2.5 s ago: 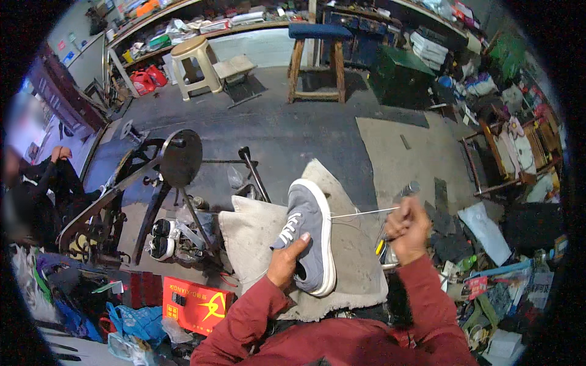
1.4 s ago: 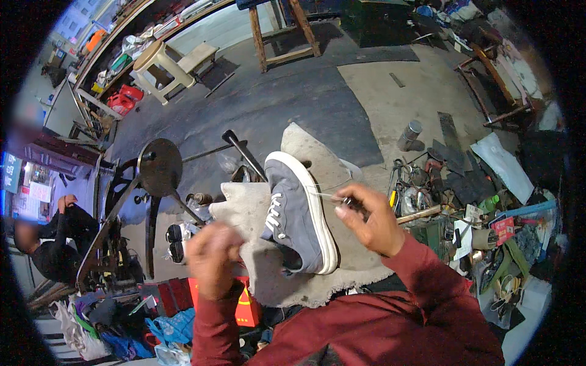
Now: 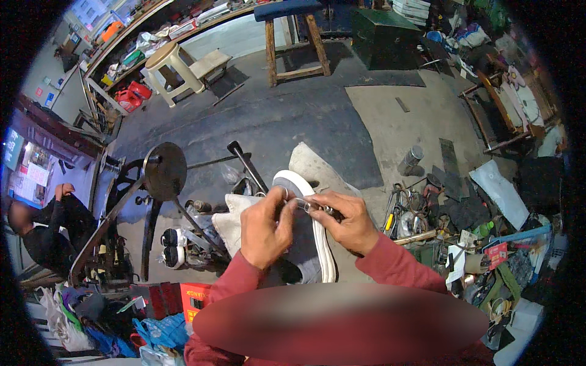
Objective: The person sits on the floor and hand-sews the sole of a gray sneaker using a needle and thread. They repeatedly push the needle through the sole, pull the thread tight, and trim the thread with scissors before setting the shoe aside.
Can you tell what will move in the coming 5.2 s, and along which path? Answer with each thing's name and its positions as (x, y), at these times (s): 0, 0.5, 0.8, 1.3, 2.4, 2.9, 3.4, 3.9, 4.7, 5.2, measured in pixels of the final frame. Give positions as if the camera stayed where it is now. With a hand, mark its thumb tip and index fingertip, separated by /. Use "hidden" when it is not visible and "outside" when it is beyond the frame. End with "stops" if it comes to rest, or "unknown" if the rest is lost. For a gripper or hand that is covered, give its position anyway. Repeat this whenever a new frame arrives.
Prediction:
stitching awl: (325, 210) (335, 210) (355, 205) (343, 221) (334, 225) (329, 224) (337, 223) (339, 241) (327, 234) (326, 230)
white sewing thread: (299, 200) (301, 201) (310, 209) (282, 217) (267, 280) (256, 281) (248, 274) hidden hidden hidden
left hand: (293, 204)/(290, 201) (287, 201)/(284, 199) (290, 203)/(287, 201) (273, 227)/(277, 214) (206, 293)/(224, 301) (232, 309)/(242, 316) (188, 303)/(187, 302) (305, 272)/(300, 253) (283, 234)/(292, 225) (296, 240)/(302, 228)
right hand: (316, 215)/(310, 200) (321, 214)/(324, 210) (344, 208)/(339, 213) (319, 233)/(340, 230) (312, 230)/(338, 230) (308, 228)/(332, 229) (320, 227)/(334, 222) (340, 247)/(331, 226) (335, 244)/(323, 223) (336, 242)/(323, 224)

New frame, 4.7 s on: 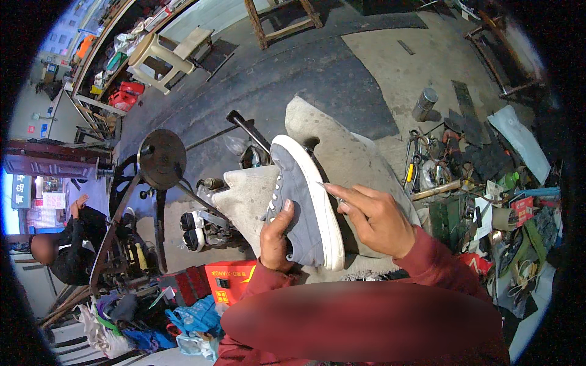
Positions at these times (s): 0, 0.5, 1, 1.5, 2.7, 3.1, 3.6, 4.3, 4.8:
gray sneaker with white sole: (305, 203) (309, 200) (311, 199) (312, 198) (326, 191) (331, 187) (319, 183) (328, 169) (333, 159)
left hand: (288, 203)/(299, 191) (303, 207)/(310, 192) (318, 222)/(317, 206) (318, 221)/(318, 202) (329, 213)/(330, 186) (336, 208)/(333, 184) (321, 226)/(316, 217) (342, 209)/(329, 187) (352, 176)/(334, 153)
right hand: (347, 208)/(330, 185) (348, 206)/(331, 186) (348, 188)/(334, 184) (359, 194)/(338, 183) (351, 186)/(349, 179) (347, 178)/(349, 175) (355, 173)/(359, 167) (363, 172)/(364, 164) (353, 170)/(353, 153)

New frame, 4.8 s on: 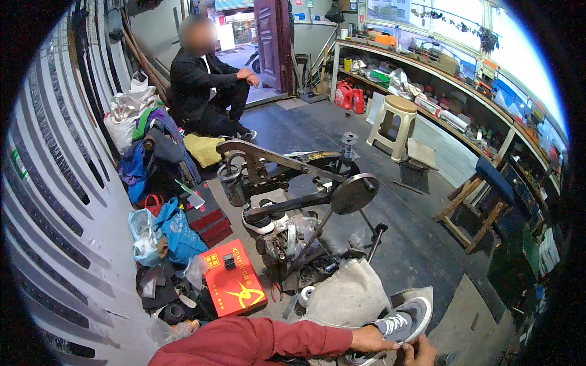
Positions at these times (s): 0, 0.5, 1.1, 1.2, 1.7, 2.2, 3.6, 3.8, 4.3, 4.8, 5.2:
gray sneaker with white sole: (399, 328) (387, 330) (380, 325) (380, 327) (381, 326) (380, 325) (384, 329) stops
stitching awl: hidden hidden hidden hidden (405, 339) (402, 342) (398, 345) (427, 352) (403, 332) (407, 337) (409, 347)
white sewing thread: hidden hidden hidden hidden hidden (322, 299) (401, 321) (415, 334) (399, 326) (405, 310) (414, 326)
left hand: (396, 345)/(400, 325) (386, 341)/(388, 329) (382, 325)/(385, 322) (383, 322)/(386, 320) (365, 334)/(366, 328) (289, 265)/(285, 273) (395, 318)/(391, 315) (395, 315)/(390, 313) (390, 325)/(396, 323) (397, 307)/(394, 304) (397, 309)/(396, 306)
right hand: (403, 345)/(411, 338) (392, 345)/(409, 348) (404, 351)/(409, 330) (407, 340)/(403, 327) (389, 336)/(403, 341) (388, 338)/(401, 341) (396, 343)/(399, 339) (419, 344)/(414, 341) (398, 329)/(407, 322) (401, 331)/(406, 323) (398, 338)/(408, 333)

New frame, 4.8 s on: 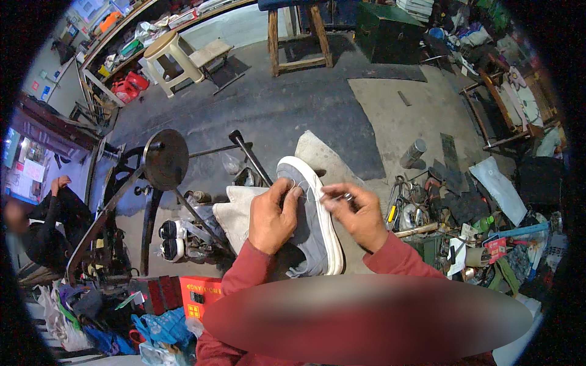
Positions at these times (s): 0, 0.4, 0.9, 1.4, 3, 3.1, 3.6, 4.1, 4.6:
stitching awl: (344, 197) (358, 202) (338, 200) (325, 192) (338, 208) (340, 208) (334, 209) (330, 207) (355, 213)
white sewing thread: (304, 186) (333, 185) (302, 193) (304, 188) (262, 264) (260, 266) (271, 253) (270, 265) (335, 215)
left hand: (296, 191)/(292, 191) (297, 192)/(294, 191) (300, 198)/(298, 194) (300, 196)/(298, 193) (237, 287)/(243, 286) (233, 286)/(241, 287) (260, 280)/(271, 291) (258, 290)/(267, 301) (193, 289)/(204, 286)
right hand: (329, 201)/(326, 189) (335, 210)/(339, 193) (333, 204)/(334, 196) (315, 195)/(311, 180) (318, 222)/(336, 205) (318, 222)/(338, 208) (316, 220)/(337, 215) (312, 217)/(330, 211) (346, 217)/(351, 209)

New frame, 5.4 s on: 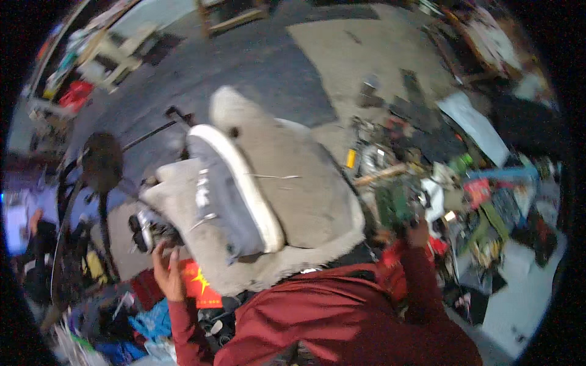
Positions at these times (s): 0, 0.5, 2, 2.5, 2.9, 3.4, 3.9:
white sewing thread: (275, 177) (275, 177) (217, 164) (218, 160) (218, 159) (220, 160) (225, 165)
left hand: (175, 254)/(164, 241) (229, 204)/(230, 176) (208, 181)/(206, 181) (210, 180)/(209, 179) (212, 179)/(209, 178) (214, 180)/(211, 179) (218, 183)/(214, 183)
right hand: (406, 223)/(417, 213) (409, 225)/(419, 214) (291, 196)/(284, 245) (293, 195)/(287, 243) (291, 195)/(285, 241) stops

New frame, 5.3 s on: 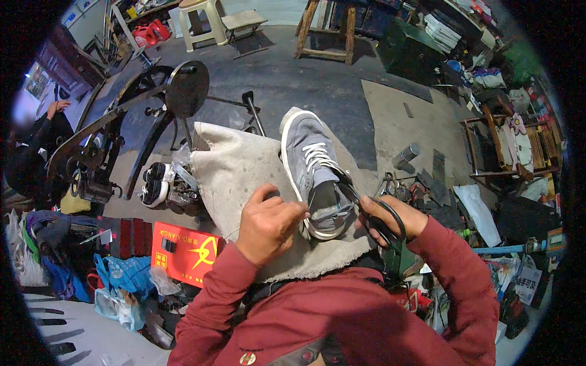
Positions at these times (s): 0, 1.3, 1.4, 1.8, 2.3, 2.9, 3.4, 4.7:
gray sneaker with white sole: (313, 169) (313, 169) (313, 169) (325, 165) (183, 246) (122, 187) (102, 159) hidden
black-handled scissors: (368, 210) (389, 222) (389, 211) (401, 176) (355, 160) (371, 151) (363, 132) (391, 268)
left hand: (298, 218)/(303, 211) (255, 234)/(241, 207) (318, 237)/(315, 202) (341, 224)/(334, 206) (218, 281)/(200, 278) (123, 196)/(118, 189) (161, 212)/(146, 203) (245, 191)/(243, 172)
right hand: (364, 195)/(363, 231) (391, 238)/(392, 234) (403, 232)/(404, 231) (401, 202)/(402, 213) (348, 163)/(347, 178) (367, 168)/(367, 182) (363, 169)/(376, 184) (381, 270)/(387, 276)

